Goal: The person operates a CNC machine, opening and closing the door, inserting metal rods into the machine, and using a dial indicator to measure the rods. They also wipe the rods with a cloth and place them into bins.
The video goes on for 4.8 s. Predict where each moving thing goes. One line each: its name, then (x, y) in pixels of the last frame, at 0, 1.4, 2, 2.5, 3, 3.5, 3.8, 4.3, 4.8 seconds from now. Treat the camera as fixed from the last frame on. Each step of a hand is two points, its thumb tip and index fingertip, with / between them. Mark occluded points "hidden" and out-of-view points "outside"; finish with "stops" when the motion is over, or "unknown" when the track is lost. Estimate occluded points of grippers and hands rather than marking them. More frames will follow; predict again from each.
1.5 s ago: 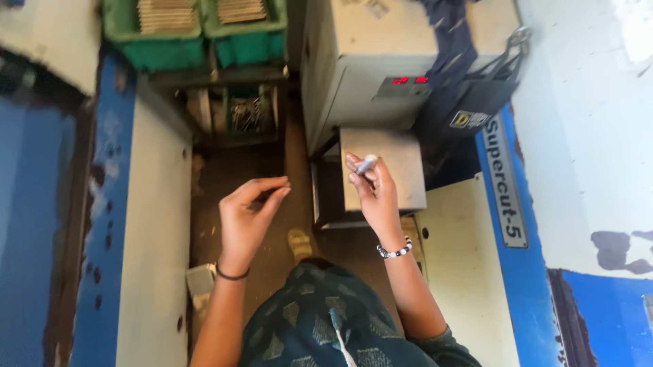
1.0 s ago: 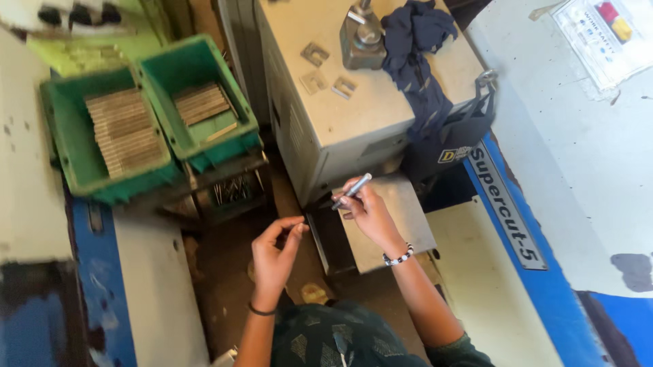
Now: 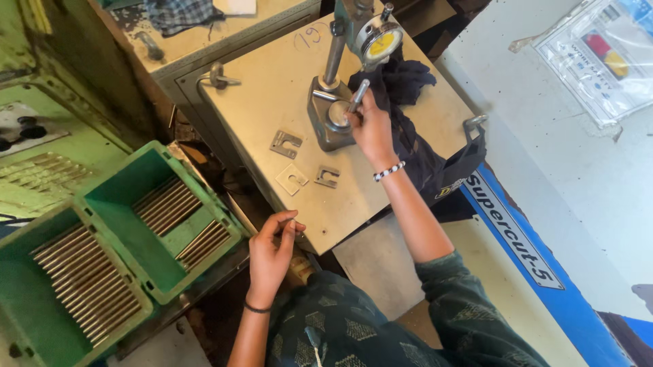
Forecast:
steel rod: hidden hidden hidden hidden (172, 191) (135, 311) outside outside outside
left hand: (291, 223)/(295, 211) (235, 246)/(233, 238) outside outside outside outside outside outside outside
right hand: (347, 114)/(357, 99) (242, 232)/(239, 225) (207, 209)/(201, 203) (206, 205)/(197, 203) (193, 181)/(188, 175) (162, 244)/(150, 225) (147, 299)/(131, 290) outside outside

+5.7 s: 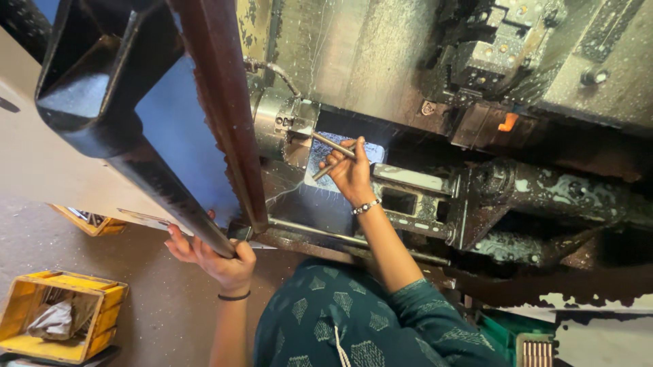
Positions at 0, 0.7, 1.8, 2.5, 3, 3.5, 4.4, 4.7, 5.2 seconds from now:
steel rod: (332, 166) (319, 134) (320, 138) (320, 138) (320, 138) (320, 138) hidden hidden hidden
machined steel rod: (334, 145) (334, 157) (337, 168) (408, 281) outside outside outside outside outside
blue sliding machine door with windows: (163, 138) (163, 130) (160, 136) (189, 87) (207, 167) (223, 181) (370, 207) (426, 230) hidden
left hand: (232, 237)/(206, 224) (233, 235)/(212, 221) (230, 237)/(213, 225) (239, 185)/(216, 180) (194, 167)/(182, 155) (212, 169)/(198, 157) (416, 271)/(414, 244) (404, 347)/(420, 345) outside
right hand: (363, 135)/(343, 144) (331, 133)/(343, 131) (318, 175)/(335, 142) (405, 282)/(400, 264) (540, 358)/(607, 363) (525, 364)/(588, 349) outside outside outside

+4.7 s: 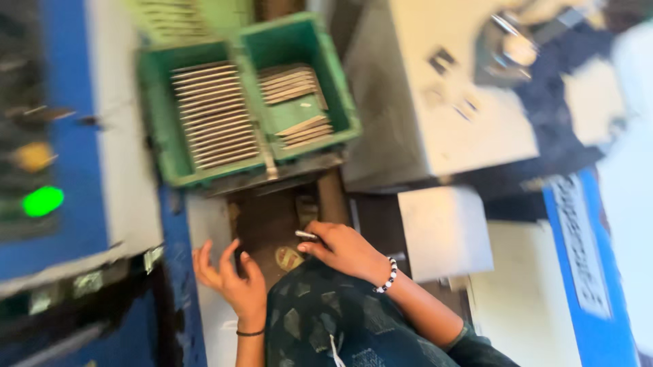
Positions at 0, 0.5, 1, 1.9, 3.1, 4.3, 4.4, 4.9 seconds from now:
machined steel rod: (541, 37) (541, 37) (541, 37) (541, 37) (483, 92) (443, 157) (436, 153) (444, 161)
machined steel rod: (308, 236) (388, 207) (426, 171) (423, 175) (466, 134) (436, 192) (432, 191) (438, 195)
pale slotted snap gauge: (436, 95) (436, 95) (420, 105) (450, 136) (446, 121) stops
larger dark slotted snap gauge: (442, 61) (442, 61) (442, 61) (442, 61) (421, 73) (425, 109) (424, 103) (432, 89)
left hand: (245, 254)/(236, 243) (401, 136)/(399, 111) (393, 128)/(389, 110) (413, 148)/(419, 147) (397, 97)/(399, 78) (404, 108)/(404, 116) (404, 97)/(402, 101) (421, 138)/(440, 114)
right hand: (304, 248)/(315, 241) (382, 208)/(383, 209) (423, 171)/(423, 170) (418, 174)/(416, 179) (459, 110)/(457, 100) (425, 169)/(413, 166) (420, 170)/(412, 167) (429, 176)/(422, 174)

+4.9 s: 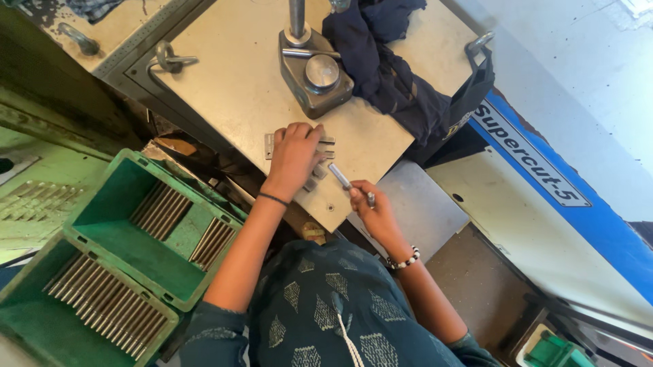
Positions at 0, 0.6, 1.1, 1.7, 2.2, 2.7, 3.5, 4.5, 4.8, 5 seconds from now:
machined steel rod: (346, 185) (359, 179) (349, 189) (345, 204) (374, 272) (411, 316) outside outside outside outside
machined steel rod: (370, 201) (381, 200) (378, 209) (376, 225) (403, 307) (417, 355) outside outside outside outside
small slotted snap gauge: (324, 149) (334, 178) (333, 190) (350, 195) (313, 144) (324, 155) hidden hidden hidden hidden
left hand: (322, 159)/(322, 128) (338, 159)/(347, 154) (340, 169)/(353, 173) (340, 178)/(343, 178) (301, 138)/(303, 123) (410, 298)/(423, 283) outside outside outside outside
right hand: (351, 190)/(345, 189) (363, 180)/(353, 178) (355, 191)/(343, 194) (353, 214)/(344, 220) (377, 278)/(364, 260) (404, 314)/(398, 288) outside outside outside outside

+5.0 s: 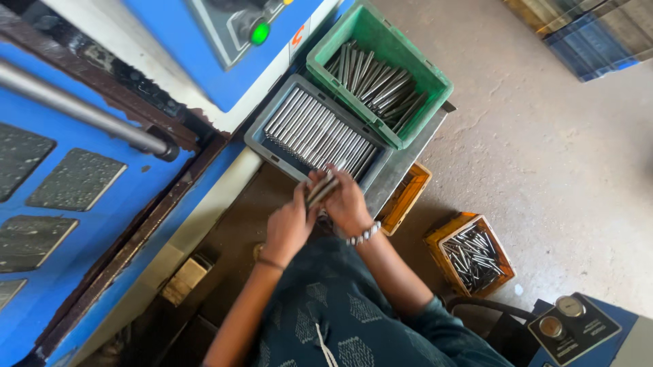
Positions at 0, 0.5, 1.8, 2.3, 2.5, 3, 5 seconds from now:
machined steel rod: (319, 188) (318, 134) (320, 139) (320, 139) (320, 139) hidden hidden
machined steel rod: (323, 194) (322, 150) (331, 154) (331, 154) (331, 154) hidden hidden
left hand: (317, 206)/(303, 183) (308, 173)/(301, 159) (342, 204)/(343, 193) (385, 257)/(389, 247) (382, 252)/(386, 240) (386, 206)/(399, 182) unknown
right hand: (336, 169)/(326, 165) (326, 120)/(316, 129) (363, 235)/(362, 231) (408, 273)/(410, 270) (412, 270)/(414, 266) (420, 255)/(425, 252) (397, 291)/(400, 289)

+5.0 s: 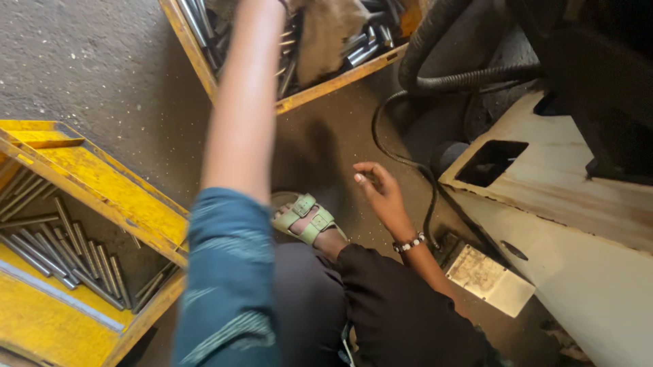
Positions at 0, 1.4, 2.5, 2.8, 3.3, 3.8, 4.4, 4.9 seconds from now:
dirty beige cloth: hidden (328, 8) (203, 50) (165, 63) (271, 79) (270, 53) (308, 103) (261, 157)
bunch of steel rods: hidden hidden hidden hidden hidden (373, 66) outside (332, 33)
right hand: (358, 178)/(356, 169) (373, 169)/(373, 156) (325, 54)/(313, 31) (309, 32)/(308, 24) (310, 35)/(310, 14) (322, 37)/(320, 22) (295, 21)/(288, 2) (306, 54)/(304, 44)

